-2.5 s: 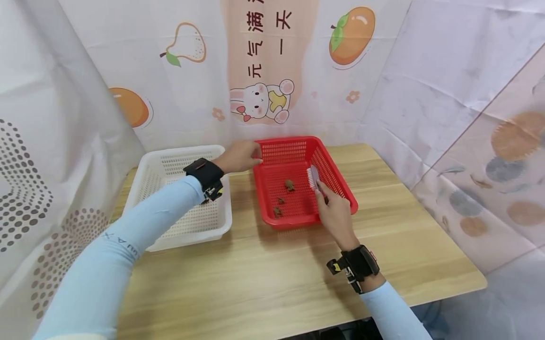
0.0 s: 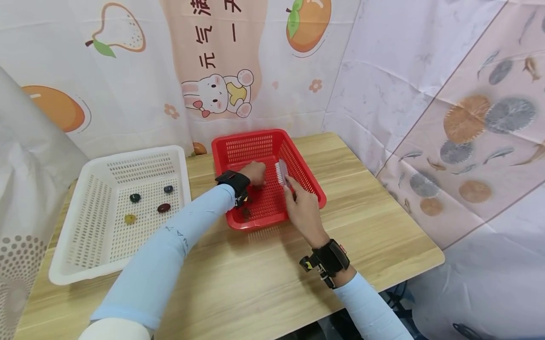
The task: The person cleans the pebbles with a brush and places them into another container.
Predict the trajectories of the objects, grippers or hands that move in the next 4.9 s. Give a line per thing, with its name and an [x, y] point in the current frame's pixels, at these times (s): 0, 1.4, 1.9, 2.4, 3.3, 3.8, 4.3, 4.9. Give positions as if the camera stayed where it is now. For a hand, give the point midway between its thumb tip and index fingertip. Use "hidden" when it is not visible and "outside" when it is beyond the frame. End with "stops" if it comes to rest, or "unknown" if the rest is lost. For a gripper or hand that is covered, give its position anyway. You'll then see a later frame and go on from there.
small lilac scrub brush: [283, 175] [282, 176] [280, 177] [274, 176] [251, 176] stops
small tan pebble: hidden [255, 167] [252, 171] [248, 170] [241, 174] stops
left hand: [267, 183] [260, 165] [255, 174] [252, 173] [252, 177] [250, 180] [249, 171] [250, 176]
right hand: [289, 181] [288, 183] [289, 183] [282, 183] [259, 185] stops

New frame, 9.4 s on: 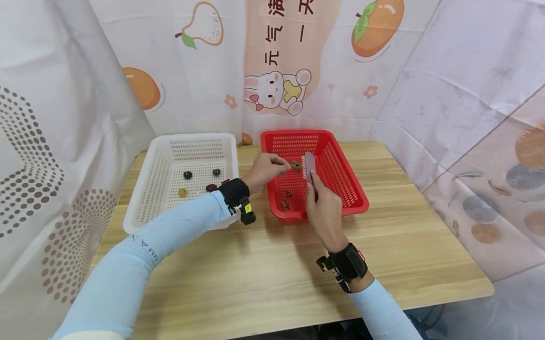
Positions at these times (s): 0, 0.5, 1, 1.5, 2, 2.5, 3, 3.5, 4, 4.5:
small lilac scrub brush: [309, 168] [304, 175] stops
small tan pebble: [290, 166] [289, 170] [292, 166] [287, 162] [264, 160] [237, 161] [214, 170] [203, 179] [195, 181] [197, 192]
left hand: [294, 166] [296, 167] [301, 165] [293, 162] [270, 159] [244, 161] [219, 171] [209, 181] [200, 185] [200, 196]

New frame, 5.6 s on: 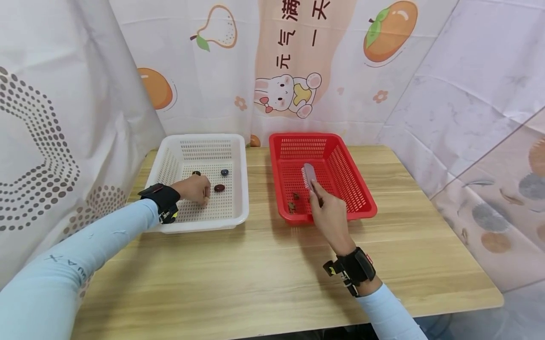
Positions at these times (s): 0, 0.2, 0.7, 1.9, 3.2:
small lilac scrub brush: [309, 178] [309, 178] [309, 179] [236, 171] [189, 214]
left hand: [209, 202] [208, 203] [208, 198] [214, 155] [208, 157]
right hand: [316, 186] [317, 186] [316, 187] [246, 180] [216, 214]

